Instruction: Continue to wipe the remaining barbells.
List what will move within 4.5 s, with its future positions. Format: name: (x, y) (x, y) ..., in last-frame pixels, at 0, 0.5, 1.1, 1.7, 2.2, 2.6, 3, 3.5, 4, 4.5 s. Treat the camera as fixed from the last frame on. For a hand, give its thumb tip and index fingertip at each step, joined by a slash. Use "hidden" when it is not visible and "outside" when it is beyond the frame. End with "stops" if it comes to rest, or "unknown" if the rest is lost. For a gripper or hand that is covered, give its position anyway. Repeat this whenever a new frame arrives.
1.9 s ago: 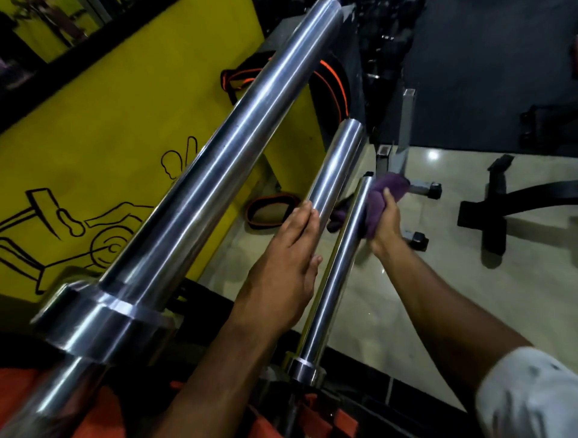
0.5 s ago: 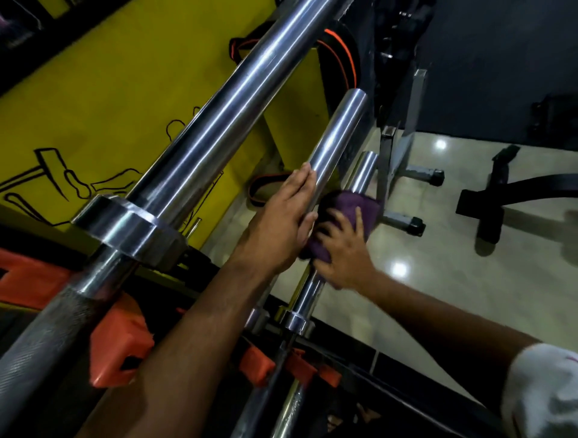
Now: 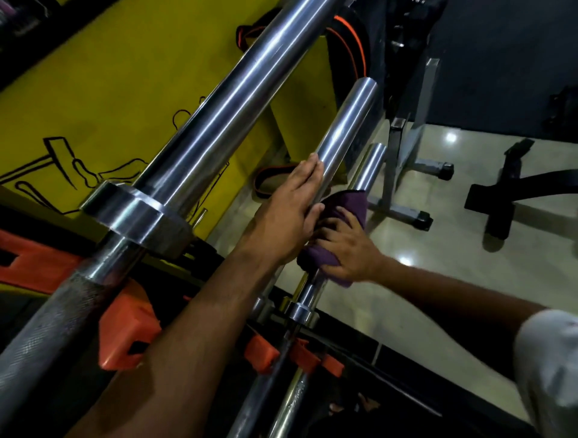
purple cleaning cloth: (336, 226) (323, 241) (350, 256) (425, 267) (417, 255) (373, 257) (355, 206) (358, 200) (338, 241) (332, 247)
left hand: (321, 199)/(321, 153) (321, 197)/(320, 154) (322, 198)/(320, 155) (402, 250)/(397, 225) (433, 318)/(440, 283) (329, 198)/(326, 146) stops
right hand: (318, 266)/(317, 250) (307, 275)/(309, 259) (361, 256)/(349, 251) (425, 219)/(411, 215) (439, 261)/(398, 266) (405, 240)/(377, 237) (375, 194)/(344, 200) (375, 190)/(344, 195) (356, 224)/(329, 229) (350, 232)/(341, 237)

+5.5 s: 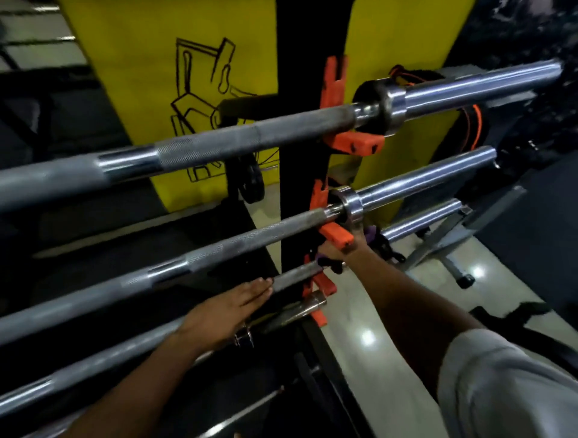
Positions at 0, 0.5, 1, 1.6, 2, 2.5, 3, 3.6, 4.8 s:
purple cleaning cloth: (366, 244) (336, 295) (335, 303) (351, 285) (323, 298) (257, 284) (294, 288) (259, 301) (264, 297)
left hand: (237, 315)/(270, 285) (239, 314)/(270, 284) (243, 315)/(271, 284) (234, 312)/(265, 286) (151, 354)/(181, 325) (133, 354)/(166, 330) stops
right hand: (320, 247)/(328, 251) (349, 272)/(348, 269) (355, 268)/(340, 269) (322, 270)/(325, 270) (312, 273)/(319, 265) (251, 292)/(272, 269) (285, 264)/(291, 263) (257, 291)/(262, 279) (302, 282)/(289, 280)

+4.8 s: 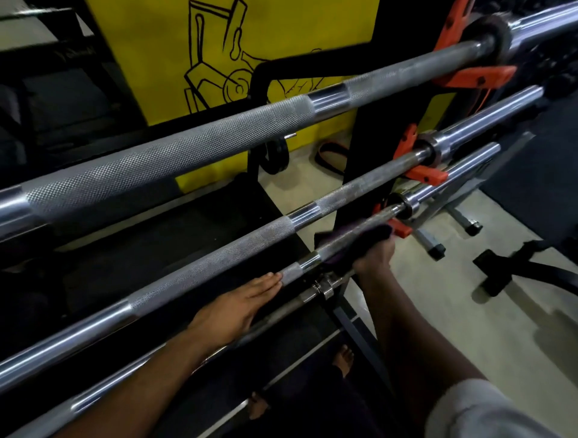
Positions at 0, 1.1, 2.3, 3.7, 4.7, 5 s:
purple cleaning cloth: (354, 244) (342, 280) (344, 251) (281, 289) (277, 286) (208, 326)
left hand: (253, 306)/(281, 280) (255, 309)/(276, 276) (276, 293)/(249, 276) (154, 349)/(113, 359) (150, 353)/(107, 362) (150, 351)/(107, 359)
right hand: (391, 225)/(376, 226) (360, 243)/(347, 250) (340, 247)/(330, 244) (301, 298)/(272, 291) (300, 287)/(270, 284) (233, 329)/(193, 323)

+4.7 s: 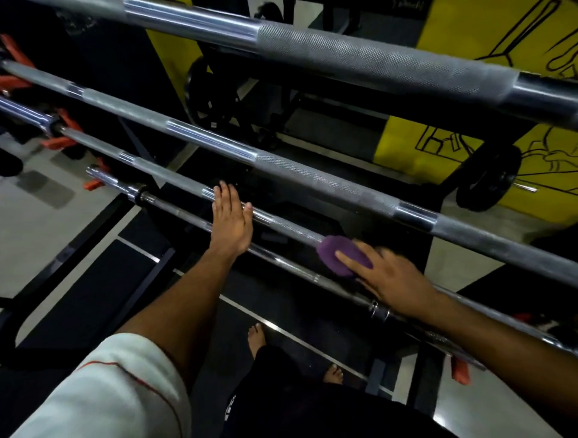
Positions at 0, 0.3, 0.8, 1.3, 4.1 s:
purple cleaning cloth: (343, 256) (281, 226) (259, 219) (225, 203) (308, 293)
left hand: (247, 204)/(230, 187) (247, 203)/(231, 185) (186, 186)/(172, 167) (184, 190)/(175, 168) (287, 192)/(325, 180)
right hand: (358, 278)/(340, 247) (291, 245)/(277, 214) (272, 239)/(253, 210) (245, 227)/(223, 198) (323, 305)/(327, 271)

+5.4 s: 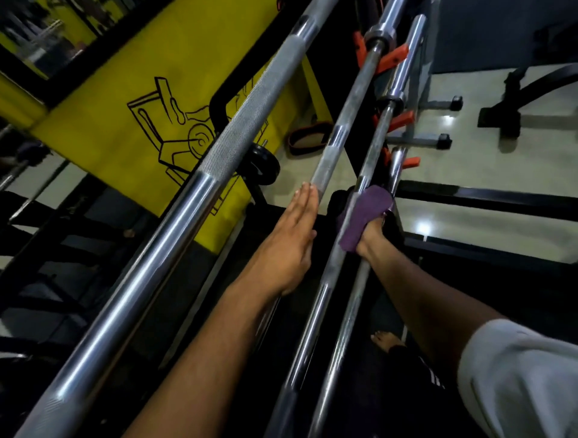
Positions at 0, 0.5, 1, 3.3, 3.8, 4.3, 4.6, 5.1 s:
purple cleaning cloth: hidden (348, 261) (356, 222) hidden hidden (309, 344) (316, 347) (296, 428)
left hand: (309, 234)/(313, 187) (313, 226)/(311, 184) (314, 228)/(306, 186) outside/(202, 410) outside/(206, 415) outside/(206, 407) outside/(206, 409) outside

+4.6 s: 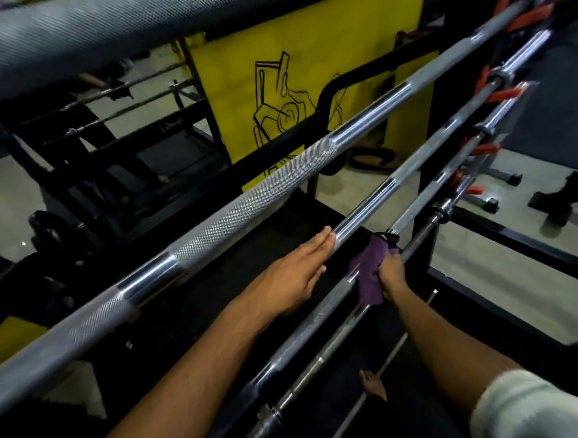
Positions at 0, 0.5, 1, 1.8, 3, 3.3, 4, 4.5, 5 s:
purple cleaning cloth: (372, 268) (365, 288) (337, 299) (337, 298) (267, 381) (270, 383) (313, 373) outside outside
left hand: (323, 267)/(333, 232) (280, 305)/(308, 271) (227, 361)/(249, 318) (227, 355)/(251, 315) outside/(211, 429) outside/(213, 426) outside outside outside
right hand: (383, 244)/(379, 257) (361, 288)/(366, 267) (320, 300)/(325, 287) (321, 304)/(327, 288) (243, 407)/(248, 382) (232, 386)/(246, 368) (306, 415)/(285, 385) outside outside

